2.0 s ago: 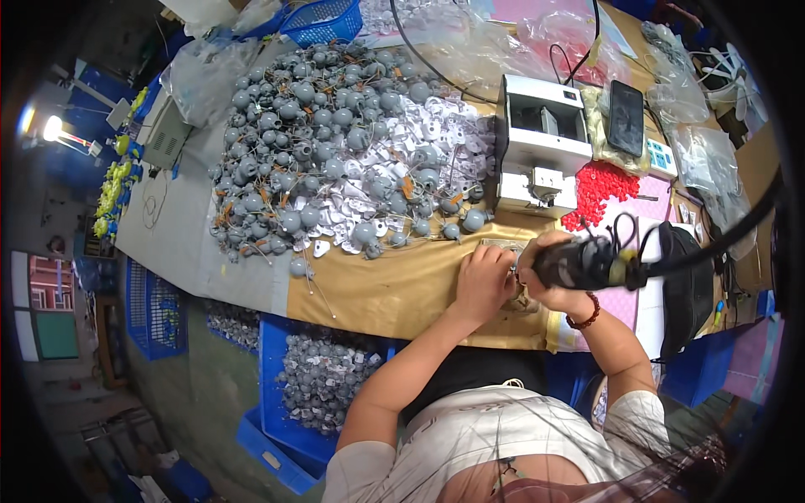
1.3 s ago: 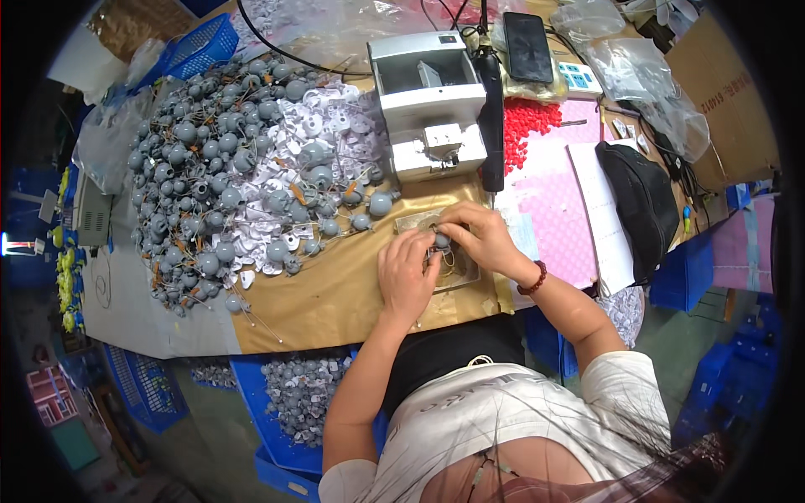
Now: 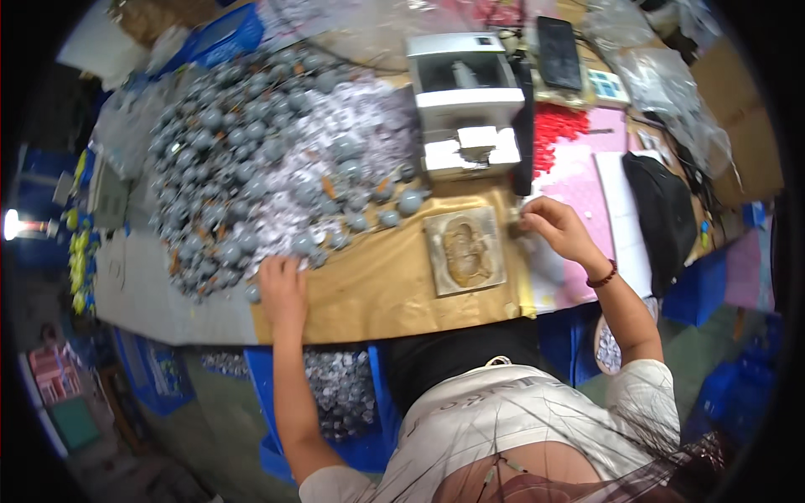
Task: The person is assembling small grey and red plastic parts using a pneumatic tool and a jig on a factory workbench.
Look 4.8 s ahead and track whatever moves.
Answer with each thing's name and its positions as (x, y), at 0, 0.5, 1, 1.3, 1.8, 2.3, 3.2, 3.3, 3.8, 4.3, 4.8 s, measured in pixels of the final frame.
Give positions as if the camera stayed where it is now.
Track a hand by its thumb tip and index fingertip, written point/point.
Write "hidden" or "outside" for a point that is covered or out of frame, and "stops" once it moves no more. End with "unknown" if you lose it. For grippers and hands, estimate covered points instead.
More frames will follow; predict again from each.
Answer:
white plastic shell: hidden (357, 302) (472, 255) (461, 245) stops
grey ball assembly with cord: hidden hidden hidden hidden (363, 185) (373, 224) (384, 225) (378, 203) (423, 318) (447, 298) (482, 267)
small grey ball with orange-tagged cord: hidden hidden hidden hidden hidden hidden (417, 268) (396, 274) stops
left hand: (300, 276)/(296, 267) (348, 319)/(349, 305) (471, 269)/(466, 254) (457, 245)/(443, 226) (354, 182)/(346, 174) (370, 204)/(368, 200) (373, 271)/(366, 266) (351, 267)/(347, 261) (451, 313)/(436, 246) (462, 295)/(455, 278) (459, 278)/(461, 251)
right hand: (530, 216)/(526, 213) (548, 177)/(549, 172) (554, 176)/(555, 171) (509, 225)/(506, 217) (472, 261)/(466, 250) (426, 222)/(416, 204) (388, 193)/(373, 185) (394, 162)/(383, 154) (466, 270)/(447, 261) (480, 265)/(463, 247) (489, 271)/(470, 255)

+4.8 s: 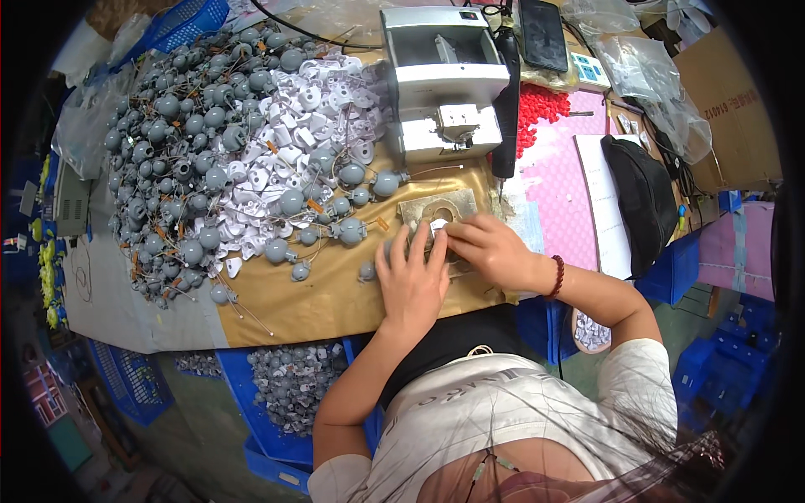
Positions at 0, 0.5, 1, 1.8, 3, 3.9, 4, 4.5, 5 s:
black powered screwdriver: (507, 107) (507, 107) (507, 107) (507, 107) (506, 109) (518, 213) (521, 210) (530, 108) (515, 104)
grey ball assembly with cord: (463, 254) (496, 221) (451, 221) (445, 219) hidden hidden hidden (449, 221) (445, 225)
left hand: (438, 266)/(440, 237) (437, 261)/(440, 234) (436, 260)/(439, 237) (441, 240)/(439, 216) (440, 242)/(437, 215) (443, 243)/(439, 222) stops
right hand: (470, 257)/(450, 241) (489, 226)/(485, 210) (454, 225)/(453, 210) (485, 161)/(500, 131) (444, 177)/(451, 111) (445, 245)/(443, 212) (443, 245)/(440, 209) (527, 134)/(541, 102) (443, 196)/(437, 192)

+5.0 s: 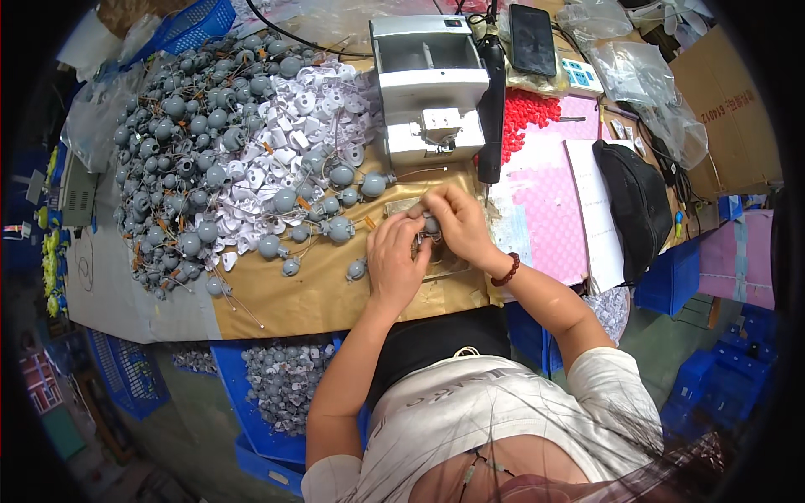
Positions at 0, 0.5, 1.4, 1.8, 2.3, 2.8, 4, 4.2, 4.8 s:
grey ball assembly with cord: (429, 225) (349, 328) hidden hidden hidden hidden hidden hidden hidden
white plastic shell: (229, 260) (229, 260) (232, 265) (273, 250) (425, 230) stops
grey ball assembly with cord: (340, 230) (340, 230) (340, 230) (340, 230) (340, 230) (340, 223) (417, 265) (416, 265) (476, 235)
left hand: (426, 244)/(420, 225) (344, 342)/(340, 315) (233, 274)/(226, 261) (285, 267)/(271, 251) (427, 251)/(431, 236) (354, 231)/(350, 220) (429, 272)/(417, 245) (426, 273)/(416, 246) (422, 259)/(424, 236)
right hand: (426, 197)/(421, 193) (458, 182)/(439, 173) (525, 153)/(525, 146) (520, 152)/(521, 148) (477, 213)/(477, 205) (439, 247)/(429, 234) (444, 250)/(425, 232) (445, 255)/(427, 234) (478, 225)/(463, 204)

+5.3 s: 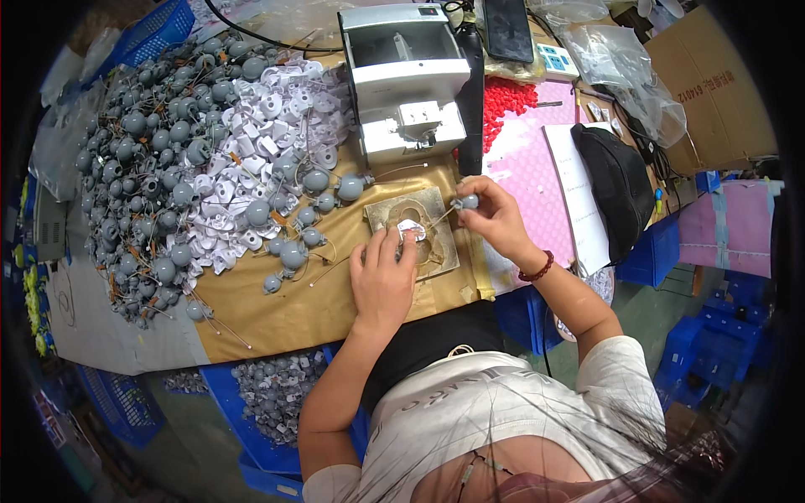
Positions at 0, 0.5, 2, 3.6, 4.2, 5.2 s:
black powered screwdriver: (472, 103) (472, 103) (472, 103) (497, 156) (521, 238) (472, 105)
grey ball assembly with cord: (468, 202) (456, 190) (411, 218) hidden (414, 221) (416, 229)
left hand: (403, 264)/(409, 236) (403, 264)/(409, 236) (412, 242)/(406, 217) (412, 241)/(406, 217) (413, 244)/(409, 218) (412, 247)/(405, 229)
right hand: (460, 215)/(459, 193) (448, 191)/(442, 177) (462, 129)/(486, 94) (417, 202)/(426, 129) (441, 254)/(450, 208) (413, 214)/(407, 204)

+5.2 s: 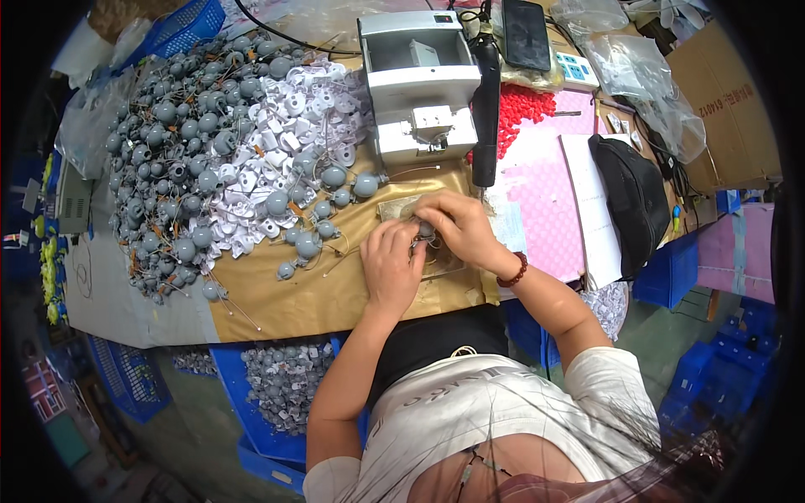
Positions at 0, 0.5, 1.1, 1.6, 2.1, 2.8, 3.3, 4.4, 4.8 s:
grey ball assembly with cord: (425, 229) (397, 283) hidden hidden hidden hidden hidden hidden hidden
white plastic shell: hidden hidden hidden (294, 246) (423, 238) (418, 229) stops
grey ball assembly with cord: (366, 186) (366, 186) (366, 186) (366, 186) (366, 186) (365, 181) (372, 310) (463, 247) (479, 236)
left hand: (421, 246)/(415, 228) (385, 307)/(378, 287) (267, 239)/(258, 228) (293, 262)/(287, 252) (424, 257)/(422, 247) (377, 171)/(359, 155) (360, 250)/(378, 250) (409, 275)/(408, 245) (415, 263)/(420, 232)
right hand: (423, 213)/(418, 204) (441, 186)/(424, 189) (481, 206)/(474, 203) (504, 160)/(506, 154) (485, 209)/(480, 198) (426, 246)/(421, 233) (429, 241)/(416, 197) (447, 257)/(421, 233) (476, 240)/(469, 221)

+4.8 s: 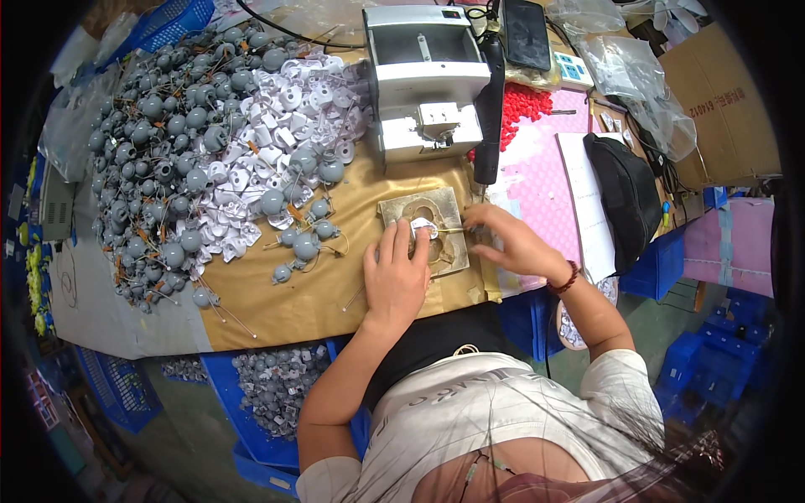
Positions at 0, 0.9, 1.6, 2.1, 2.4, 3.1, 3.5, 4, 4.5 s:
black powered screwdriver: (489, 111) (489, 111) (489, 111) (583, 64) (464, 34) (493, 153) (502, 219) (498, 129) (491, 108)
grey ball assembly with cord: (482, 234) (425, 222) (424, 217) (427, 216) (425, 217) hidden hidden (422, 216) (429, 225)
left hand: (416, 262)/(422, 231) (417, 261)/(418, 239) (422, 237)/(420, 213) (421, 239)/(419, 214) (423, 239)/(420, 215) (421, 239)/(418, 219) (430, 247)/(421, 220) (421, 238)/(412, 213) (424, 243)/(420, 222)
right hand: (478, 239)/(471, 219) (428, 239)/(412, 210) (476, 143)/(508, 103) (494, 76)/(527, 23) (413, 63)/(434, 32) (423, 204)/(432, 135) (428, 239)/(424, 208) (439, 192)/(437, 146) (437, 206)/(432, 188)

